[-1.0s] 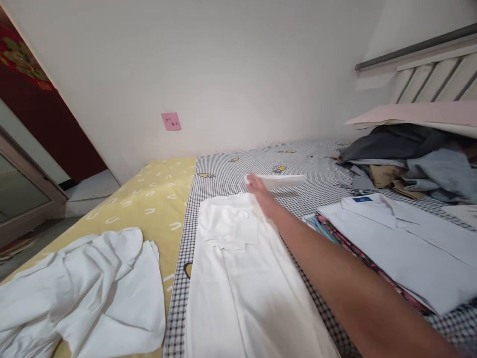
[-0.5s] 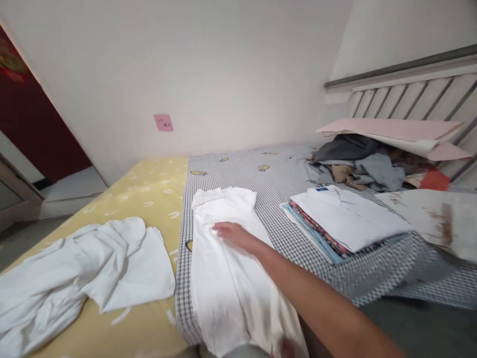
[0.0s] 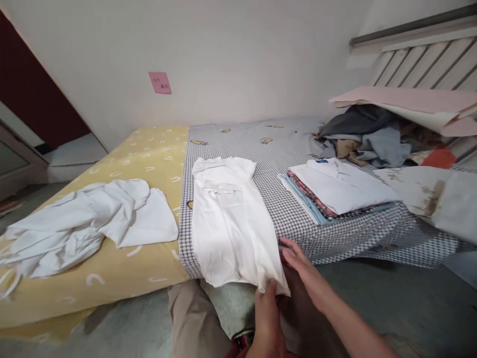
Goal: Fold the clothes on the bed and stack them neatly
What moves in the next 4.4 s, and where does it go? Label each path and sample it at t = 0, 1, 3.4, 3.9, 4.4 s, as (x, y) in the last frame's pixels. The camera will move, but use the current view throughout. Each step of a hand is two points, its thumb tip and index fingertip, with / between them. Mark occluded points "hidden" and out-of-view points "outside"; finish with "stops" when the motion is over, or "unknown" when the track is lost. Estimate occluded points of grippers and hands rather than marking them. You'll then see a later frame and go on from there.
left hand: (279, 274)/(277, 273) (214, 274)/(211, 273) unknown
right hand: (282, 251)/(279, 240) (271, 256)/(278, 261) (280, 256)/(283, 262) (253, 194)/(247, 189) (240, 204)/(236, 195)

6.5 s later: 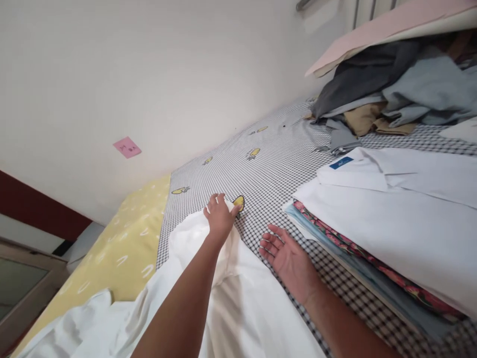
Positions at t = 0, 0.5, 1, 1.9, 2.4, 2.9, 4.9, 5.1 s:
white long-sleeved shirt: (235, 298) (224, 282) (220, 294) (221, 296) (231, 296) (234, 309) (223, 316) (230, 314)
left hand: (237, 206)/(225, 196) (228, 203)/(229, 201) (195, 216)/(198, 220) (181, 254)/(183, 252) (243, 245)/(242, 228) (176, 260)/(185, 252) (179, 252)/(175, 253) (182, 265)/(188, 252)
right hand: (282, 229)/(269, 227) (282, 229)/(272, 230) (280, 229)/(272, 231) (277, 229)/(269, 229) (277, 229)/(270, 229) (279, 230)/(271, 230) (272, 231)/(266, 229) (273, 232)/(267, 229)

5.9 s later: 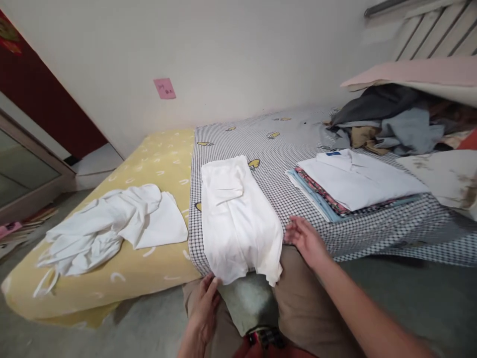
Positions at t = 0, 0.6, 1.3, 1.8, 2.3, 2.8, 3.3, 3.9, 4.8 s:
white long-sleeved shirt: (238, 219) (238, 223) (244, 233) (242, 229) (244, 236) (235, 208) (232, 203) stops
left hand: (216, 277)/(215, 274) (229, 275)/(232, 269) (225, 272)/(225, 263) (228, 278)/(229, 272) (230, 278)/(230, 276) (212, 218)/(214, 216) (198, 216)/(201, 214) (215, 216)/(211, 216) (204, 221)/(208, 217)
right hand: (294, 221)/(292, 220) (271, 250)/(276, 249) (290, 256)/(288, 245) (305, 266)/(298, 268) (286, 263)/(280, 256) (265, 209)/(256, 211) (267, 199)/(264, 197) (256, 204)/(257, 204) (265, 203)/(262, 194)

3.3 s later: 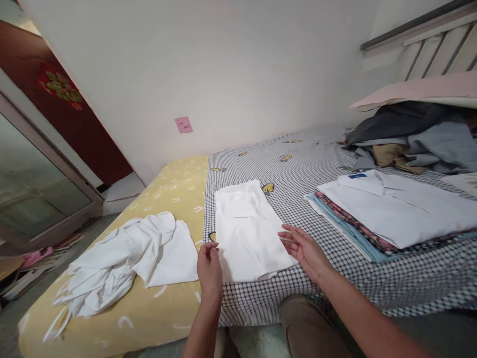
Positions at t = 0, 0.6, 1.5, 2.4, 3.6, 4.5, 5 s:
left hand: (212, 249)/(215, 246) (230, 248)/(226, 249) (218, 254)/(222, 250) (222, 248)/(224, 244) (207, 241)/(208, 231) (223, 242)/(224, 238) (208, 231)/(210, 224)
right hand: (287, 230)/(283, 227) (274, 234)/(275, 234) (285, 234)/(280, 223) (291, 231)/(283, 230) (268, 240)/(263, 229) stops

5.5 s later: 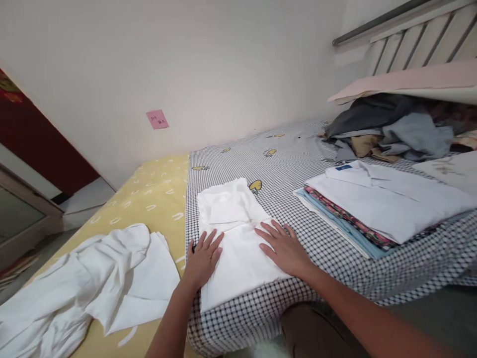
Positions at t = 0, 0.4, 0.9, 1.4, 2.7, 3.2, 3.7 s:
white long-sleeved shirt: (234, 242) (234, 242) (234, 242) (239, 237) (237, 236) (241, 247) (249, 266)
left hand: (217, 248)/(222, 235) (208, 243)/(211, 234) (187, 308)/(183, 275) (212, 308)/(208, 271) (208, 265)/(221, 246) (213, 269)/(215, 245) (198, 268)/(209, 263)
right hand: (261, 244)/(255, 231) (259, 245)/(253, 231) (307, 268)/(297, 233) (295, 274)/(281, 243) (276, 252)/(260, 235) (280, 257)/(273, 259) (276, 237)/(276, 247)

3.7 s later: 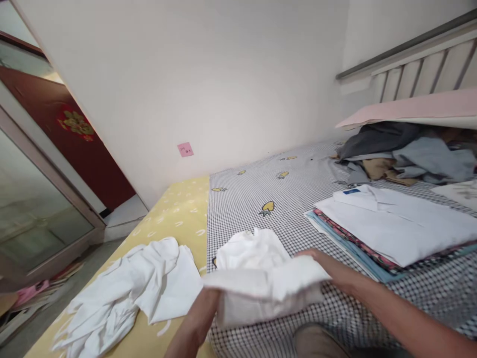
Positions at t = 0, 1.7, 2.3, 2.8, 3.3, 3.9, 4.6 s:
white long-sleeved shirt: (262, 276) (254, 268) (256, 262) (256, 262) (256, 262) (255, 256) (255, 255)
left hand: (221, 274)/(229, 273) (218, 270)/(218, 264) (244, 253)/(244, 239) (247, 254)/(238, 245) stops

